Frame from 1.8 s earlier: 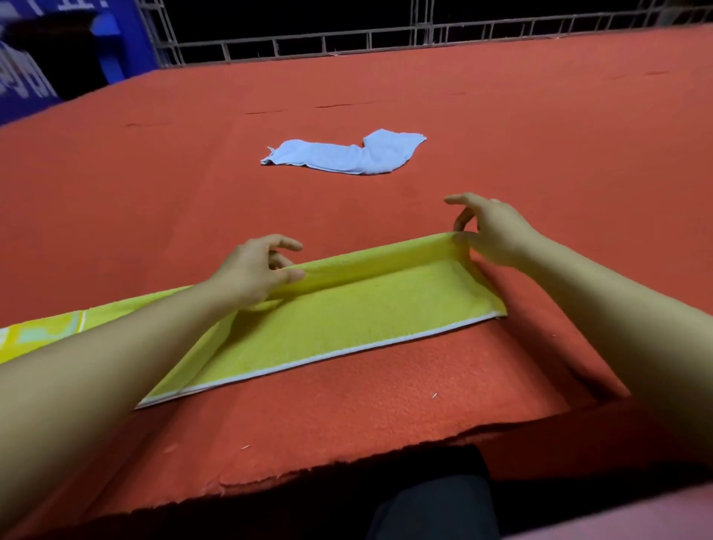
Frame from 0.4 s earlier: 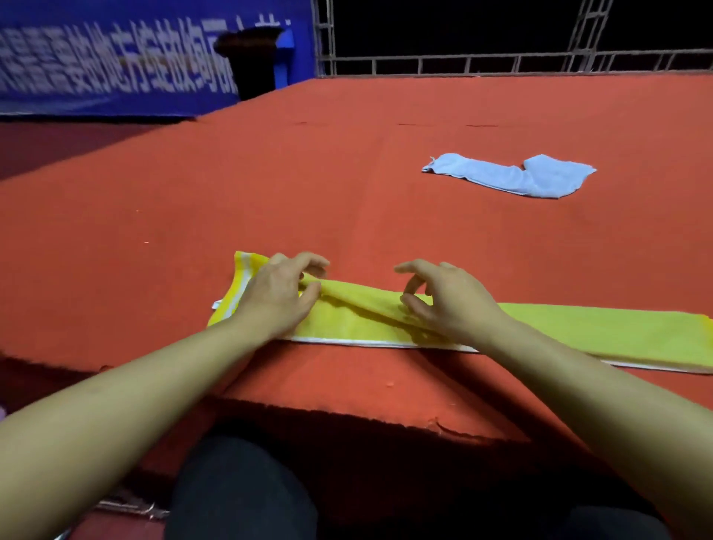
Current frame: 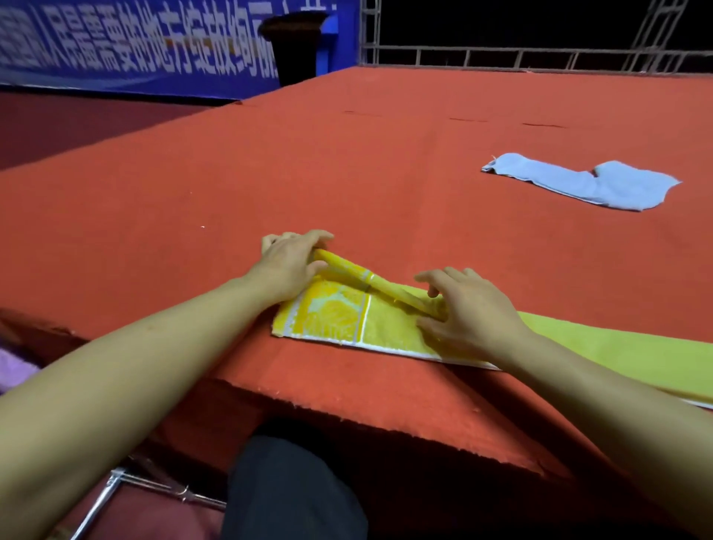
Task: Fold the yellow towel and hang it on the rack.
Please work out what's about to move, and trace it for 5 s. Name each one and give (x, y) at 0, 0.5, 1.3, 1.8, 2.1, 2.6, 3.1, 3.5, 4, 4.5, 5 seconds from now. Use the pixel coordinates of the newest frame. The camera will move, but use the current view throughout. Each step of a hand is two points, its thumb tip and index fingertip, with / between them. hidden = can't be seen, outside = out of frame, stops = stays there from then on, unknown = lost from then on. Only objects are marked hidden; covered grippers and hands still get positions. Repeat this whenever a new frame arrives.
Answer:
yellow towel with white trim: (490, 340) (496, 345) (487, 340) (474, 332) (468, 331) (475, 329) (473, 333) (491, 338) (518, 344) (523, 347) (510, 343)
left hand: (324, 262)/(331, 235) (282, 288)/(297, 268) (285, 326)/(289, 302) (312, 293)/(299, 289) (307, 280)/(304, 264) (295, 275)/(287, 255) (325, 310)/(321, 279) (327, 310)/(321, 279) (478, 364)/(477, 338) (479, 350)/(479, 336) (494, 343)/(482, 302)
right hand: (417, 316)/(413, 273) (459, 336)/(434, 297) (458, 361)/(431, 323) (377, 289)/(378, 268) (372, 302)/(375, 279) (368, 297)/(370, 268) (364, 321)/(367, 285) (384, 332)/(386, 291) (565, 381)/(554, 349) (579, 376)/(565, 340) (505, 346)/(500, 309)

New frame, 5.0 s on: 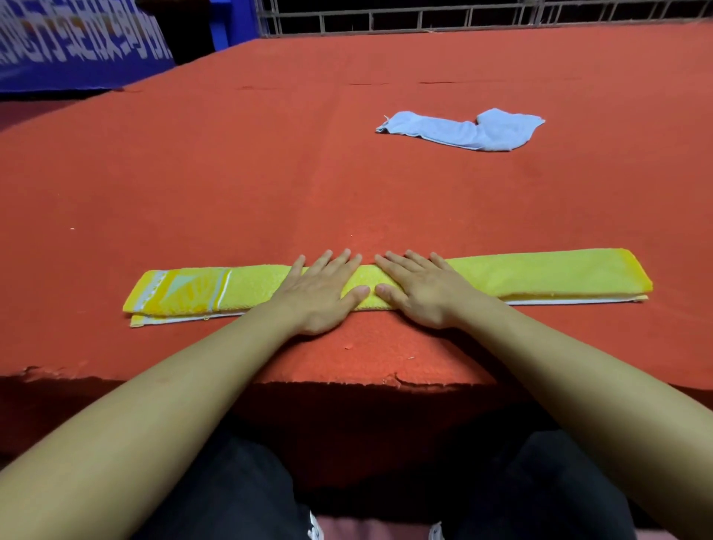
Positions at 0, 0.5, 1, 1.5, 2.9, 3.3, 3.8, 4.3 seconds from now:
yellow towel with white trim: (384, 284) (370, 287) (374, 285) (388, 285) (320, 267) (241, 293) (248, 277) (273, 281)
left hand: (365, 286)/(359, 253) (470, 281)/(468, 248) (477, 289)/(476, 256) (585, 262)/(593, 244) (268, 234)/(234, 193) (154, 282)/(124, 253) (212, 271)/(219, 241) (237, 269)/(241, 235)
right hand: (377, 287)/(375, 255) (482, 275)/(479, 247) (548, 268)/(543, 246) (603, 259)/(592, 232) (258, 208)/(240, 172) (152, 263)/(136, 234) (235, 272)/(244, 240) (302, 274)/(304, 237)

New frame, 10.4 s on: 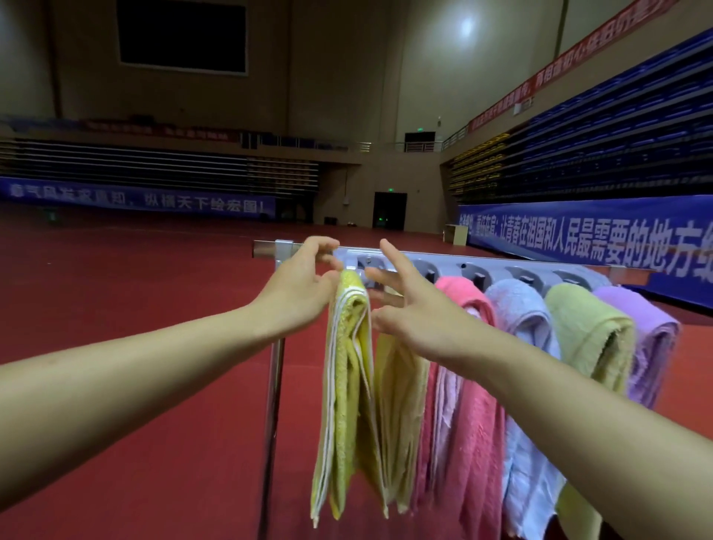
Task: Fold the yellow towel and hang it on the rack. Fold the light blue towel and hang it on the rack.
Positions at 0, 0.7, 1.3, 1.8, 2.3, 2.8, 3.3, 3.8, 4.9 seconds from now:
left hand: (339, 271)/(342, 244) outside unknown
right hand: (370, 310)/(382, 239) outside unknown

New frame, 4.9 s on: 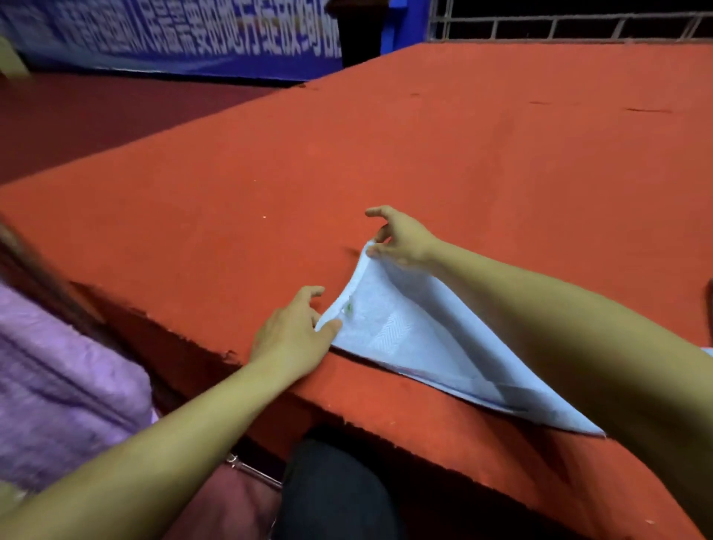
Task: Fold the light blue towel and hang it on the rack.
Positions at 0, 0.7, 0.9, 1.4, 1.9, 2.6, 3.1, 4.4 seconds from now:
light blue towel: (457, 351) (535, 354) (505, 337) (505, 334) (573, 360) (589, 362) (641, 405) (616, 380)
left hand: (335, 318)/(323, 284) (506, 312)/(518, 288) (633, 337)/(632, 313) (706, 351)/(685, 325) outside outside outside outside
right hand: (368, 251)/(367, 211) (547, 282)/(545, 250) outside/(712, 272) outside outside outside outside outside

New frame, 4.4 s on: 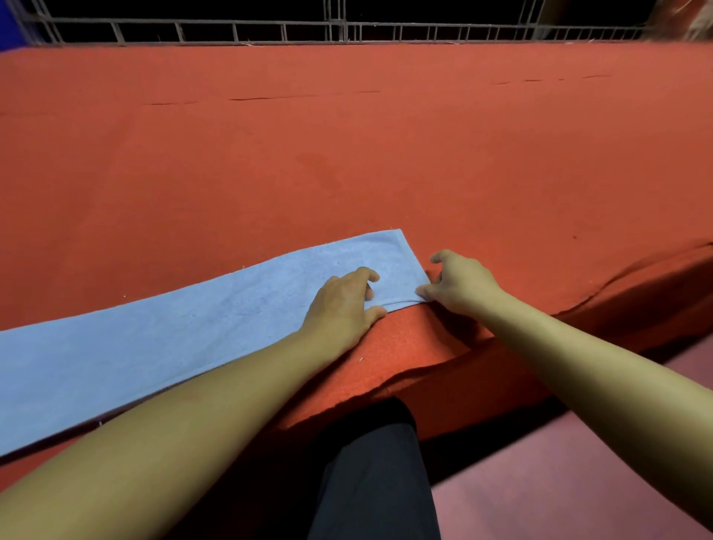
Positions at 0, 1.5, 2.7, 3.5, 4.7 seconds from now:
light blue towel: (184, 334) (173, 340) (176, 346) (136, 370) (97, 392)
left hand: (384, 307)/(377, 277) (112, 395)/(117, 367) outside outside outside
right hand: (417, 290)/(432, 258) (251, 348)/(221, 323) (76, 334)/(43, 327) (48, 329)/(46, 300) (71, 447)/(16, 400)

